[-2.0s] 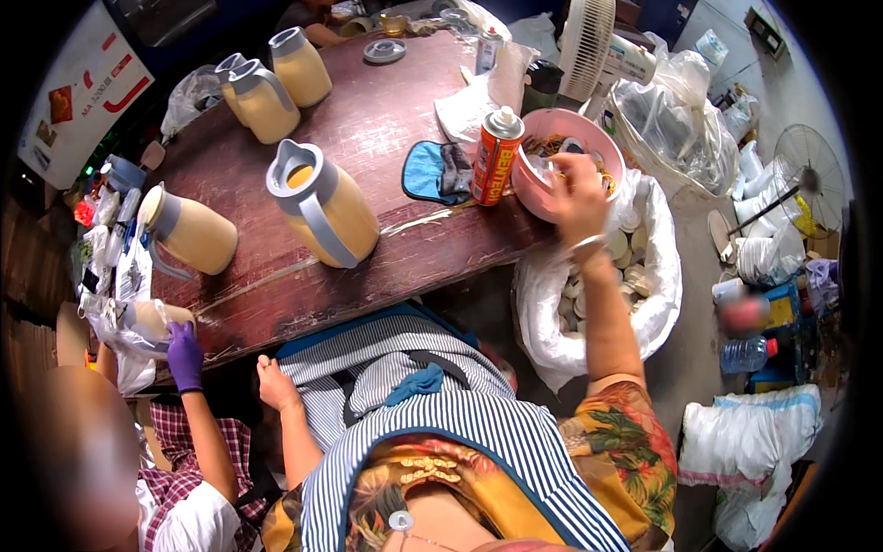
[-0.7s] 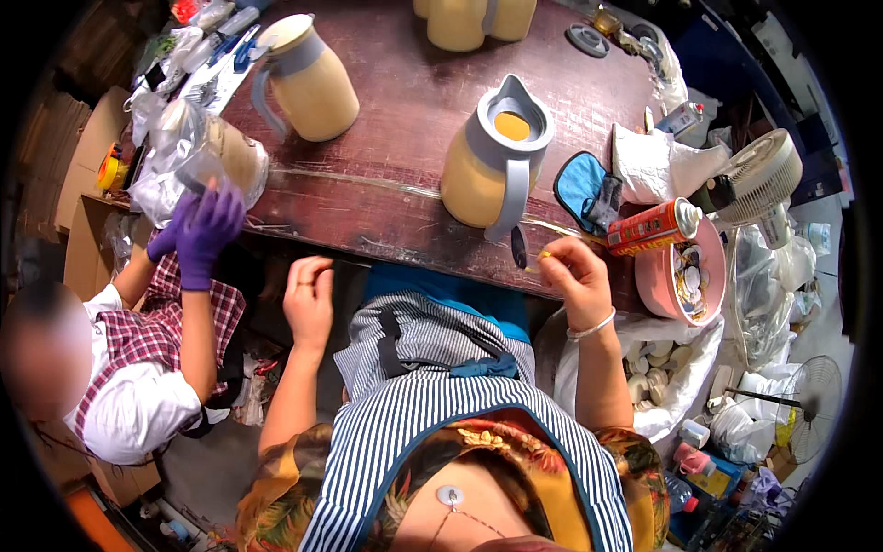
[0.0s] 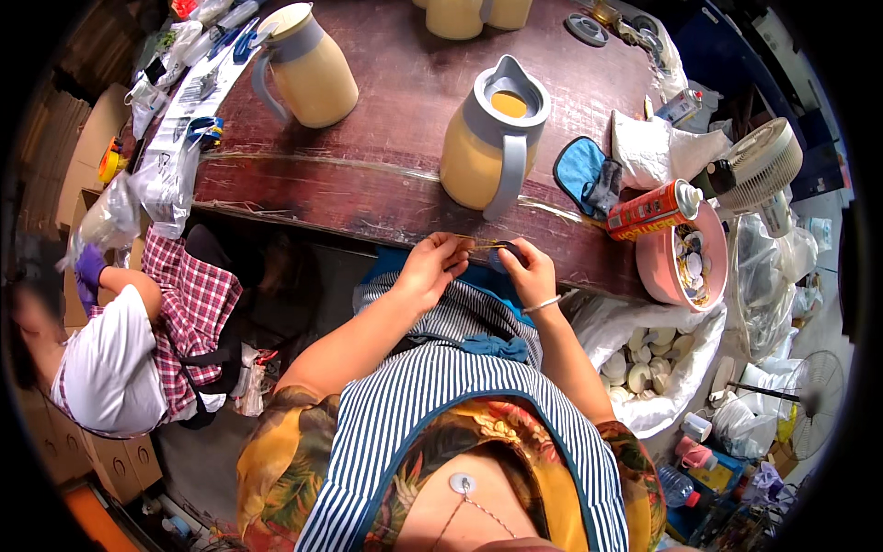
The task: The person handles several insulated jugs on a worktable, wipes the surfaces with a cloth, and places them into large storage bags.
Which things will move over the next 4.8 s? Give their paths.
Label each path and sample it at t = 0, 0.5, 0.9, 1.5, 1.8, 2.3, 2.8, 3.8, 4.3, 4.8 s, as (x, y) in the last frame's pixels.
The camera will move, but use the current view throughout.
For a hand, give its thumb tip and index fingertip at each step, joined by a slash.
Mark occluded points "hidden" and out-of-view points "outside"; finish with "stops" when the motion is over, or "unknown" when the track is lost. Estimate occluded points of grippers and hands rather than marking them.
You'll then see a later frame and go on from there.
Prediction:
cream jug with grey rim and handle: (493, 141) (493, 141) (493, 141) (444, 191) (461, 188) (464, 229) (416, 247) (399, 246) (405, 257) (413, 281)
round black tag with gold string: (505, 253) (542, 136) (419, 79) (431, 134) (437, 168) (446, 220) (368, 219) (386, 176) (387, 191) hidden
round cream jug lid: hidden hidden hidden hidden hidden (631, 303) (440, 245) (411, 206) (382, 250) (264, 219)
left hand: (454, 234)/(457, 236) (478, 138)/(483, 118) (432, 120)/(445, 117) (393, 184)/(387, 154) (409, 192)/(398, 184) (451, 272)/(425, 256) (408, 264)/(378, 247) (422, 234)/(392, 201) (384, 237)/(377, 206) (404, 228)/(390, 195)
right hand: (500, 251)/(503, 250) (552, 146)/(557, 134) (449, 190)/(469, 141) (631, 333)/(635, 337) (620, 307)/(618, 311) (668, 310)/(663, 271) (474, 312)/(434, 202) (471, 290)/(419, 231) (474, 359)/(416, 356) (403, 349)/(354, 331)

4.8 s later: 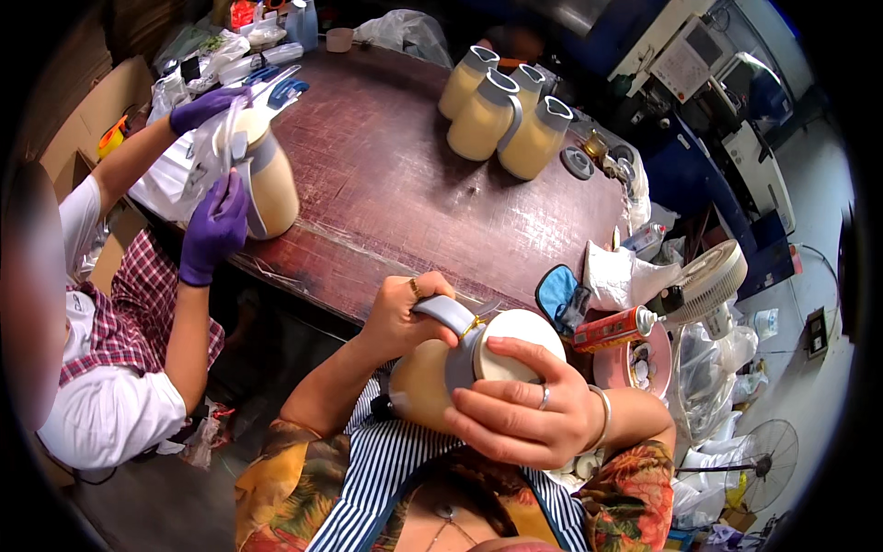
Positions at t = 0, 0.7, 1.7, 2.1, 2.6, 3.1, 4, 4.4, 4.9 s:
cream jug with grey rim and handle: (444, 378) (440, 370) (331, 143) (321, 126) stops
round black tag with gold string: hidden hidden (309, 124) (329, 107) stops
round cream jug lid: (521, 348) (526, 314) (327, 90) (323, 77) stops
cream jug with grey rim and handle: (534, 138) (534, 138) (532, 137) (536, 167) (528, 207) (533, 222) (570, 240) (571, 245) (584, 246)
cream jug with grey rim and handle: (483, 117) (483, 117) (483, 117) (483, 117) (483, 117) (483, 117) (483, 117) (491, 229) (522, 302)
cream jug with grey rim and handle: (465, 83) (465, 83) (465, 83) (465, 83) (465, 83) (465, 83) (466, 80) (472, 168) (455, 221)
left hand: (464, 339)/(444, 308) (461, 351)/(445, 322) (333, 159)/(305, 146) (489, 225)/(481, 186) (524, 229)/(511, 176) (500, 220)/(505, 199) (489, 76)/(490, 63) (474, 151)/(497, 144) (456, 201)/(487, 185)
right hand: (485, 428)/(457, 415) (502, 407)/(480, 387) (540, 140)/(556, 110) (556, 150)/(559, 140) (546, 203)/(552, 189) (553, 223)/(559, 207) (579, 254)/(589, 237) (583, 252)/(591, 233) (562, 322)/(571, 312)

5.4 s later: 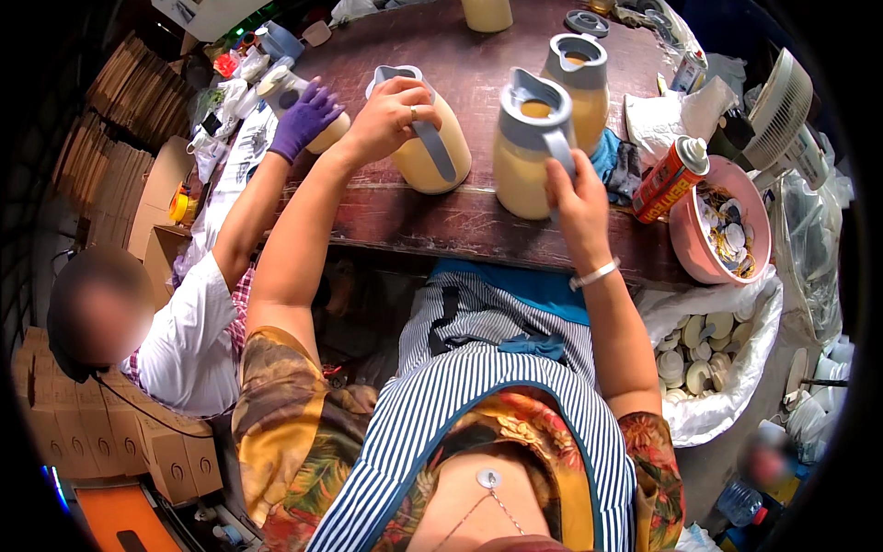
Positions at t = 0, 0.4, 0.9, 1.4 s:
cream jug with grey rim and handle: (533, 146) (518, 126) stops
cream jug with grey rim and handle: (424, 134) (446, 175) stops
left hand: (415, 127)/(431, 123) (422, 194)/(449, 182) (381, 228)/(395, 214) (429, 241)/(450, 235)
right hand: (549, 162)/(549, 169) (706, 207)/(707, 201) (705, 209)/(712, 205) (683, 196)/(690, 200)

